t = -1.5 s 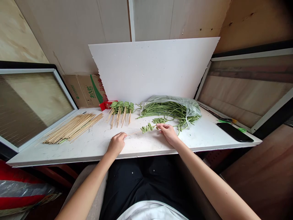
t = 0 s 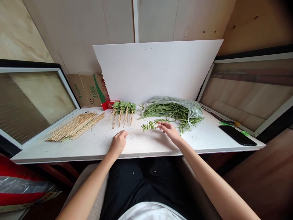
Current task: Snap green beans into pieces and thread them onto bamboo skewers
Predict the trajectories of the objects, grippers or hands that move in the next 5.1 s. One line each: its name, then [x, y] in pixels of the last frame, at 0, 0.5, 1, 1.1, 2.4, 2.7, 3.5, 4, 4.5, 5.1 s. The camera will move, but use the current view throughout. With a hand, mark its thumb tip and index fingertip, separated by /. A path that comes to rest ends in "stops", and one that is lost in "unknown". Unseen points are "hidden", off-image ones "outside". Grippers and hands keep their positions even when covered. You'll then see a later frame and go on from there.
right hand: [159, 125]/[157, 124] [154, 127]/[154, 129] [159, 127]/[159, 126] [162, 126]/[161, 127] [165, 127]/[162, 127] [165, 127]/[161, 127] [166, 127]/[162, 128] [165, 127]/[162, 127] [165, 128]/[163, 128] [164, 129]/[162, 128]

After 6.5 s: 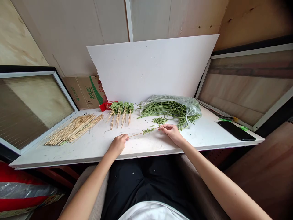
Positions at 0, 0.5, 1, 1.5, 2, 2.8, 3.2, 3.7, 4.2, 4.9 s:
bamboo skewer with green bean pieces: [145, 132] [145, 132] [146, 131] [146, 131] [146, 132] [144, 128] [141, 125] [144, 128] stops
short green bean piece: [160, 127] [159, 127] [160, 126] [159, 127] [159, 127] [153, 124] hidden hidden hidden hidden
right hand: [161, 128]/[160, 129] [160, 129]/[159, 128] [161, 126]/[159, 129] [159, 127]/[159, 129] [159, 128]/[159, 130] [158, 127]/[156, 124] [155, 124]/[152, 124] [160, 124]/[159, 123] [162, 126]/[160, 127] [161, 127]/[161, 128]

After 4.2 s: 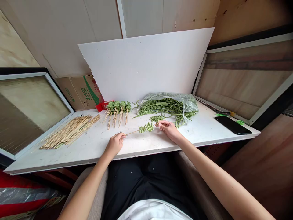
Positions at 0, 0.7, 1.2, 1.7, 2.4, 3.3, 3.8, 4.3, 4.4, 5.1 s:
left hand: [122, 137]/[126, 138] [121, 137]/[125, 138] [120, 137]/[124, 138] [120, 137]/[124, 138] [121, 137]/[124, 138] [119, 138]/[124, 138] [117, 139]/[123, 138] [117, 140]/[123, 139] [117, 140]/[123, 139] [119, 139]/[125, 138]
right hand: [158, 124]/[157, 125] [158, 125]/[158, 126] [158, 125]/[157, 126] [157, 125]/[156, 126] [158, 125]/[157, 125] [158, 125]/[157, 125] [158, 127]/[157, 127] [157, 128]/[158, 129] stops

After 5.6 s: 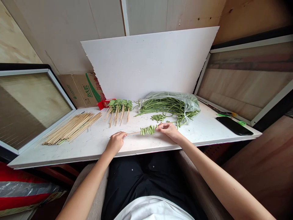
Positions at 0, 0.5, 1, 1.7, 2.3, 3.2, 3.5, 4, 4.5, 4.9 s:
right hand: [156, 130]/[158, 130] [156, 130]/[155, 126] [156, 130]/[154, 124] [159, 123]/[156, 117] [150, 135]/[146, 132] [146, 140]/[143, 136] [144, 143]/[141, 137] [158, 129]/[150, 125] [152, 136]/[149, 134] [151, 139]/[149, 135]

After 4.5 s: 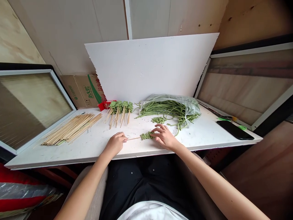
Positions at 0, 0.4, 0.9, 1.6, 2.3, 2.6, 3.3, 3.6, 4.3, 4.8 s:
bamboo skewer with green bean pieces: [143, 136] [143, 136] [143, 136] [142, 134] [115, 114] [110, 105] [115, 105] [115, 106] [113, 108] [113, 108]
left hand: [124, 139]/[128, 141] [124, 139]/[128, 141] [124, 139]/[128, 141] [120, 138]/[122, 140] [98, 124]/[101, 124] [97, 114]/[96, 116] [106, 111]/[106, 109] [107, 112]/[107, 110] [83, 127]/[87, 129] [90, 142]/[94, 143]
right hand: [154, 138]/[150, 136] [152, 142]/[150, 137] [148, 143]/[150, 138] [164, 126]/[159, 125] [162, 127]/[158, 126] [161, 128]/[158, 127] [161, 128]/[158, 128] [160, 128]/[158, 128] [158, 130]/[157, 128] [166, 112]/[167, 104]

